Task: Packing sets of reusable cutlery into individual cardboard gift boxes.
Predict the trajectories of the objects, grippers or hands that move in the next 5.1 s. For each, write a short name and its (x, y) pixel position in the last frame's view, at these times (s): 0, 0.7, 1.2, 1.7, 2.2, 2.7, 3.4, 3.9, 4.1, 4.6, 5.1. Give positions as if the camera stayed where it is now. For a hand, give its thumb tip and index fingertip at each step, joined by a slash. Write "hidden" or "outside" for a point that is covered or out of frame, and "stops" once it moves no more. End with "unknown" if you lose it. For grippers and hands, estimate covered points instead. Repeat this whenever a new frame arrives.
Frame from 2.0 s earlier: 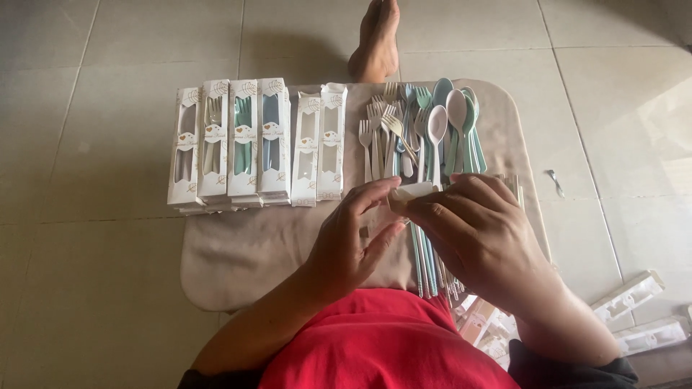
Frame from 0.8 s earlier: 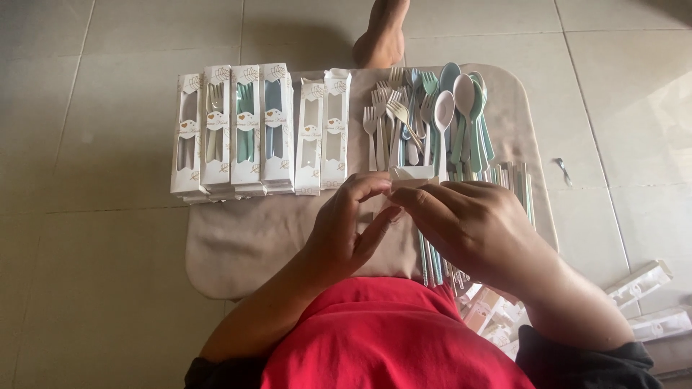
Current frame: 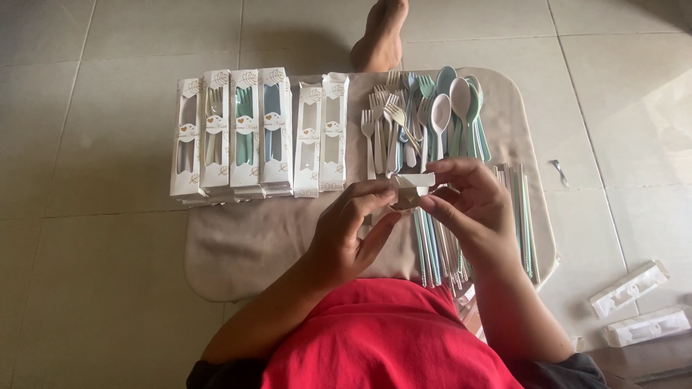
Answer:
right hand: (419, 203)/(431, 171) (416, 203)/(414, 180) (419, 198)/(417, 191) (428, 192)/(429, 181) (432, 195)/(430, 187) (426, 189)/(428, 182) (424, 187)/(426, 187) (426, 193)/(425, 196) (425, 196)/(426, 198) (428, 206)/(420, 210) (415, 200)/(414, 197)

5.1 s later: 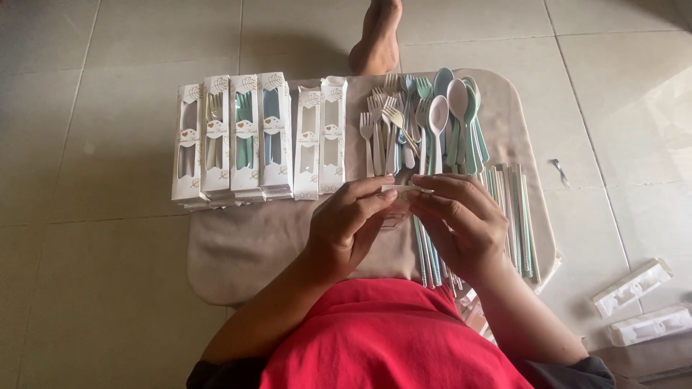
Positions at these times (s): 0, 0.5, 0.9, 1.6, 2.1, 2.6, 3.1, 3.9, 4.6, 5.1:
white gift box with pink cutlery: (398, 203) (395, 216) (394, 217) (389, 209) (347, 164) (353, 173) (147, 120) (184, 137) stops
left hand: (387, 210)/(396, 194) (392, 226)/(398, 214) (396, 226)/(394, 216) (380, 220)/(381, 203) (291, 141)/(279, 127) (300, 142)/(282, 127) (134, 109)/(121, 92) (153, 111)/(136, 101) (327, 222)/(330, 198) (340, 188)/(330, 158)
right hand: (413, 202)/(411, 198) (402, 223)/(407, 215) (403, 225)/(400, 208) (392, 217)/(399, 192) (400, 217)/(396, 185) (412, 228)/(415, 212) (409, 228)/(409, 220) (415, 216)/(409, 208) (341, 184)/(338, 174) (344, 185)/(343, 183)

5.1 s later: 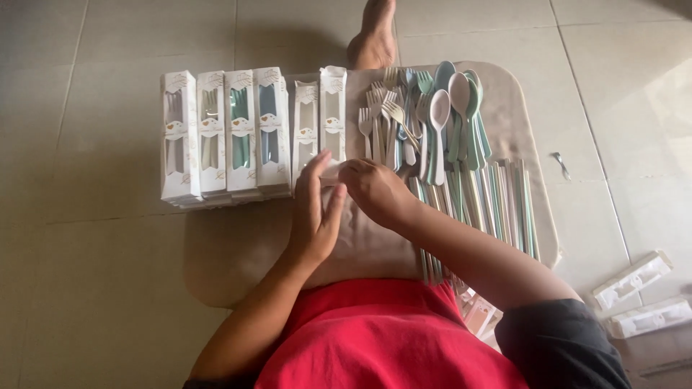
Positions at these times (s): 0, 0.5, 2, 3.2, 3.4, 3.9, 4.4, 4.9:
empty white window box: (333, 125) (355, 120) (350, 128) hidden hidden hidden hidden hidden
empty white window box: (630, 281) (630, 281) (655, 263) (373, 150) stops
empty white window box: (650, 319) hidden hidden (329, 122) stops
bunch of empty white boxes: hidden hidden hidden hidden hidden hidden (551, 267) (580, 139)
left hand: (342, 186)/(332, 155) (377, 182)/(365, 153) (363, 183)/(362, 163) (371, 181)/(354, 143) (369, 182)/(354, 144) (370, 182)/(354, 145) (398, 208)/(385, 167) (365, 176)/(355, 134)
right hand: (345, 183)/(345, 181) outside (608, 266)/(658, 283) (509, 285)/(494, 281) (490, 294)/(465, 290) (487, 284)/(487, 277) (516, 273)/(560, 274) (573, 202)/(573, 143)

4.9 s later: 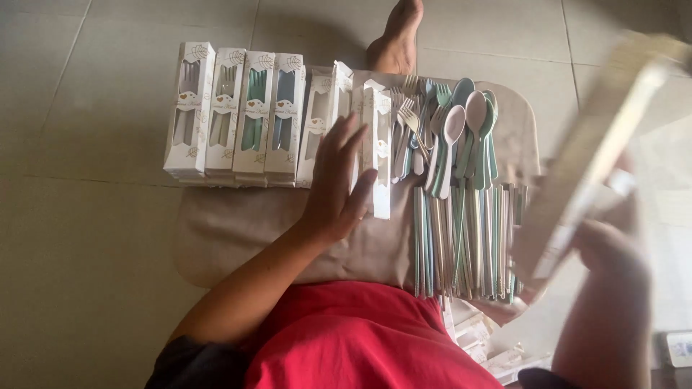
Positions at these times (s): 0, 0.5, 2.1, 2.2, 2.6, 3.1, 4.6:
bunch of empty white boxes: (592, 162) (371, 131) (373, 143) (373, 142) (371, 141) (367, 136) (367, 136)
white leaf-print window box: hidden hidden hidden hidden (534, 319) (523, 201) (319, 198)
left hand: (371, 170)/(366, 124) (357, 139)/(341, 96) (395, 162)/(371, 107) (389, 162)/(366, 106) (380, 172)/(356, 118) (420, 239)/(393, 165) (318, 198)/(315, 168)
right hand: (575, 225)/(582, 166) (372, 142)/(408, 88) (510, 305)/(494, 306) (466, 301)/(517, 299) (478, 313)/(470, 300) (511, 289)/(535, 210) (346, 134)/(349, 105)

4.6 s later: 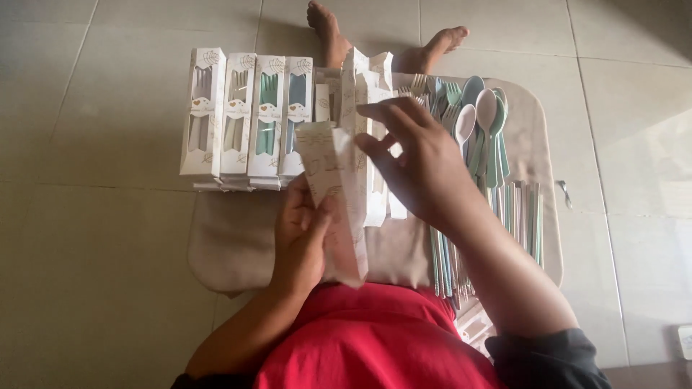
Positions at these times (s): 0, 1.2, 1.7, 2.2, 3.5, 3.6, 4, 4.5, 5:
white leaf-print window box: (333, 203) (442, 211) (462, 212) (441, 191) (463, 208) (458, 217) (444, 225) (437, 226) (426, 222)
left hand: (332, 203)/(328, 173) (444, 235)/(442, 203) (428, 233)/(443, 220) (429, 229)/(426, 206) (462, 238)/(458, 175) (466, 245)/(459, 187) (463, 248)/(457, 209) (458, 248)/(446, 200) (451, 238)/(433, 192)
right hand: (360, 139)/(362, 111) (495, 198)/(474, 144) (491, 177)/(475, 143) (456, 186)/(452, 153) (494, 230)/(505, 163) (473, 232)/(487, 179) (471, 224)/(493, 180) (463, 223)/(476, 194) (454, 216)/(458, 202)

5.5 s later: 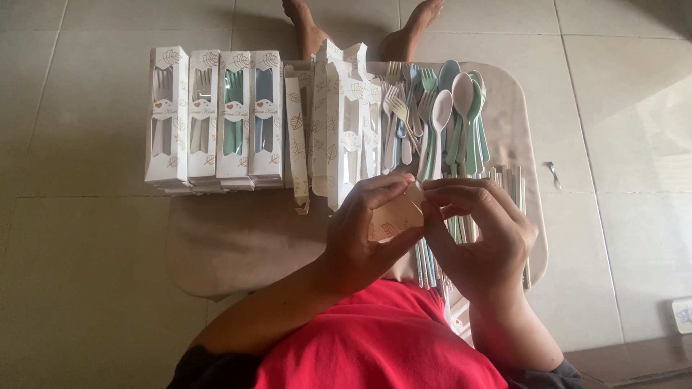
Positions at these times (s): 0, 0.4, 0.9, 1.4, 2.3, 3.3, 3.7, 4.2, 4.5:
white leaf-print window box: (395, 214) (395, 215) (396, 215) (395, 216) (408, 221) (362, 143) (390, 154) (409, 181) (405, 190)
left hand: (423, 231)/(401, 187) (425, 228)/(403, 185) (427, 227)/(405, 181) (428, 223)/(408, 183) (432, 238)/(413, 180) (345, 165)/(398, 172) (380, 197)/(387, 164) (386, 219)/(400, 189) (379, 227)/(391, 208)
right hand: (429, 199)/(427, 194) (429, 197)/(426, 196) (435, 194)/(431, 197) (429, 192)/(432, 198) (446, 214)/(451, 208) (392, 227)/(397, 221) (409, 210)/(404, 166) (425, 185)/(395, 178) (417, 166)/(392, 156)

